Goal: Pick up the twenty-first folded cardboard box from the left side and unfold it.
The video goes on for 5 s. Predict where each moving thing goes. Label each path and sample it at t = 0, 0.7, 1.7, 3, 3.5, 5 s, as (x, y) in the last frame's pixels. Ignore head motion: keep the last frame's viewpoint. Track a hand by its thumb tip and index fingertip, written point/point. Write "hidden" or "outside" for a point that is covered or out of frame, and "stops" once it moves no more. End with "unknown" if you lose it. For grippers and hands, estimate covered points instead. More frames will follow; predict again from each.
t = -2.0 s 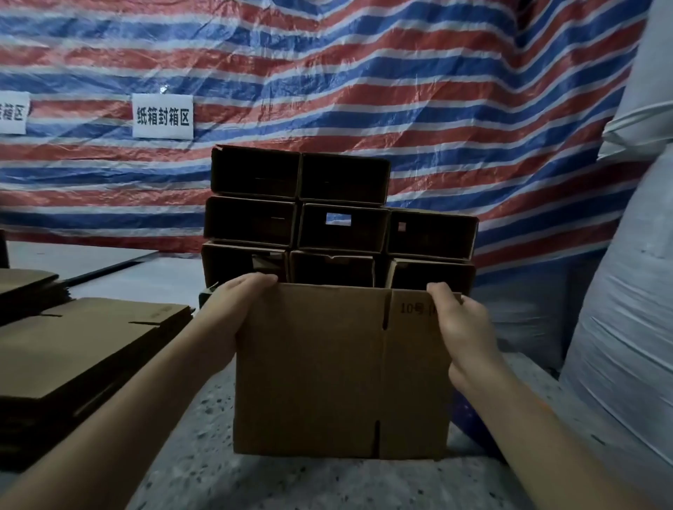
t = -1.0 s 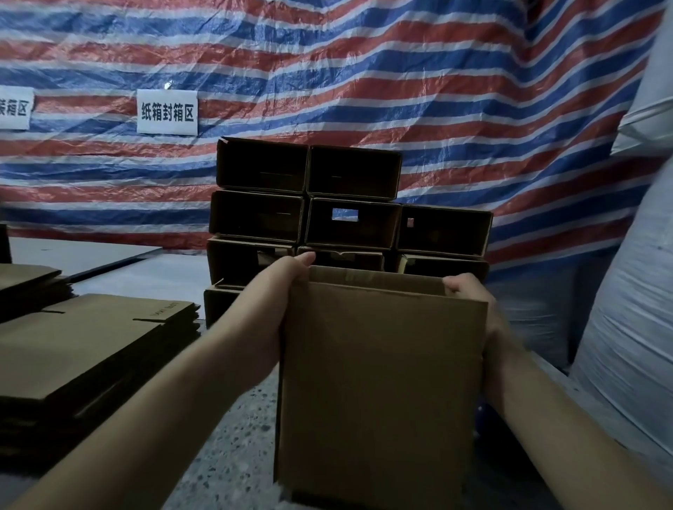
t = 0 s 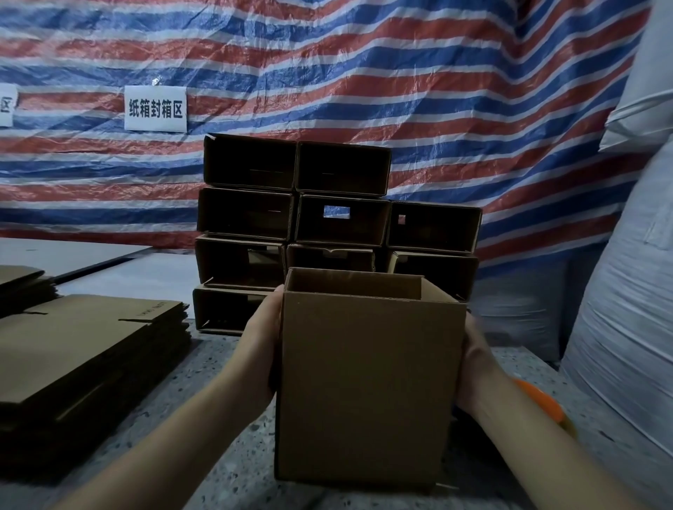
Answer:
brown cardboard box: (368, 381) (363, 380) (362, 382) (361, 391) (361, 396) (361, 401)
blue and orange tape gun: (520, 414) (520, 414) (520, 414) (520, 414) (520, 414) (488, 400)
left hand: (293, 289)/(318, 313) (309, 311)/(317, 316) (290, 312)/(317, 305) (318, 316)/(288, 253) (307, 309)/(321, 311) (417, 374)/(402, 314)
right hand: (434, 302)/(416, 327) (439, 295)/(408, 307) (412, 310)/(406, 326) (405, 318)/(416, 263) (418, 314)/(403, 316) (458, 392)/(483, 401)

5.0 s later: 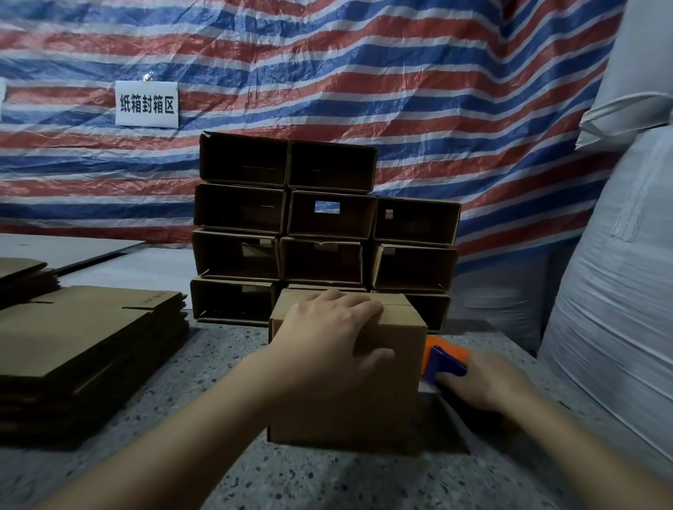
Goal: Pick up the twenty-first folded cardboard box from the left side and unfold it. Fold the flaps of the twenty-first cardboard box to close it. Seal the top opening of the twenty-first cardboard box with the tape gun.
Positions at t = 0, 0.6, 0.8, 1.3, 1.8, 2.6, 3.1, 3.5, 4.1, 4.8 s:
blue and orange tape gun: (463, 376) (418, 220) (398, 241) (386, 243) (384, 245) (393, 254) (399, 260) (385, 262) stops
left hand: (395, 347)/(383, 298) (380, 314)/(374, 297) (378, 319)/(362, 311) (281, 204)/(303, 236) (316, 221)/(326, 234) (294, 246)/(309, 260) (280, 261)/(282, 284) (277, 289)/(284, 302) (281, 295)/(285, 317) (283, 270)/(278, 272)
right hand: (436, 370)/(458, 378) (433, 163)/(405, 203) (390, 199)/(380, 224) (374, 207)/(364, 219) (368, 207)/(363, 227) unknown

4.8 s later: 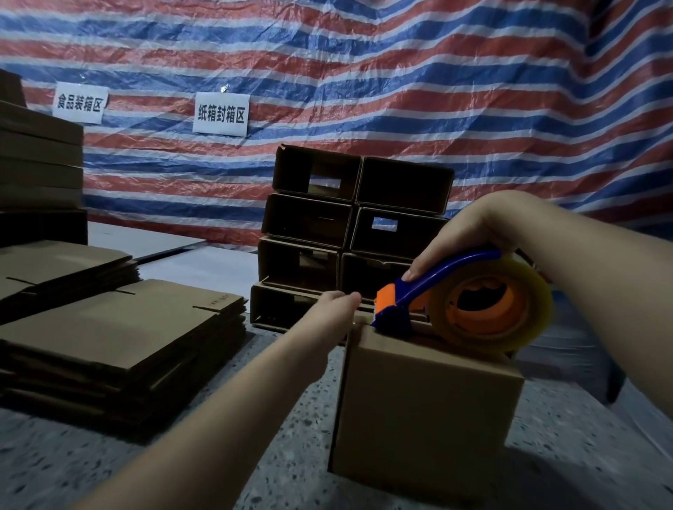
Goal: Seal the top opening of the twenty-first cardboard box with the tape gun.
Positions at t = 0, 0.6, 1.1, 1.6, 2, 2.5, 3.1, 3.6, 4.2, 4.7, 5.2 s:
blue and orange tape gun: (469, 300) (552, 306) (573, 316) (631, 326) (663, 335) outside outside outside (611, 455) outside outside
left hand: (354, 291)/(344, 291) (364, 307)/(361, 297) (456, 359)/(420, 315) (462, 370)/(421, 324) (525, 393)/(462, 329) (524, 386)/(465, 336) (537, 399)/(511, 331) stops
right hand: (408, 279)/(429, 298) (479, 293)/(502, 298) (477, 302)/(503, 307) (518, 311)/(524, 308) (529, 310)/(551, 322) (588, 321)/(599, 335) (579, 331)/(588, 349) (558, 392)/(582, 369) (509, 425)/(549, 451) (516, 345)/(481, 386) (496, 358)/(474, 372)

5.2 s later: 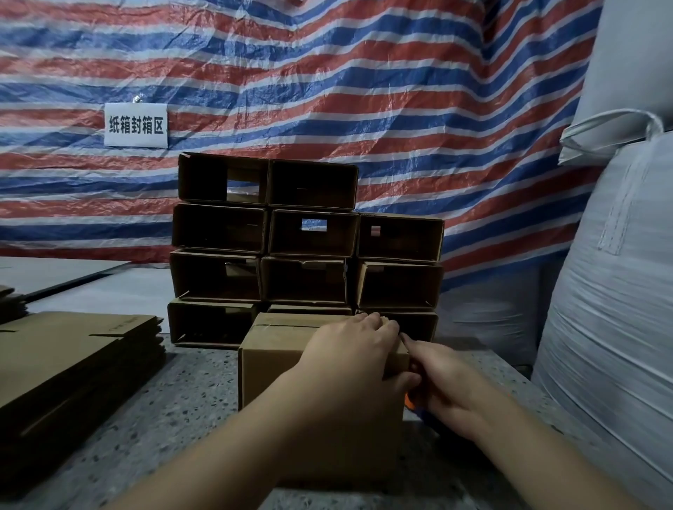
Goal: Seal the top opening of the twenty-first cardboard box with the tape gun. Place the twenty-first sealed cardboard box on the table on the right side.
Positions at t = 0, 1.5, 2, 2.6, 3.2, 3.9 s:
brown cardboard box: (322, 400) (319, 404) (328, 384) (322, 434) (393, 275) (419, 168)
left hand: (420, 367)/(403, 314) (254, 330)/(251, 305) (256, 351)/(260, 327) (220, 376)/(242, 396) (327, 230)/(334, 227) (379, 149)/(369, 133)
right hand: (397, 337)/(381, 355) (399, 348)/(391, 317) (379, 369)/(371, 365) (402, 389)/(392, 416) (477, 230)/(426, 248) (465, 131)/(450, 147)

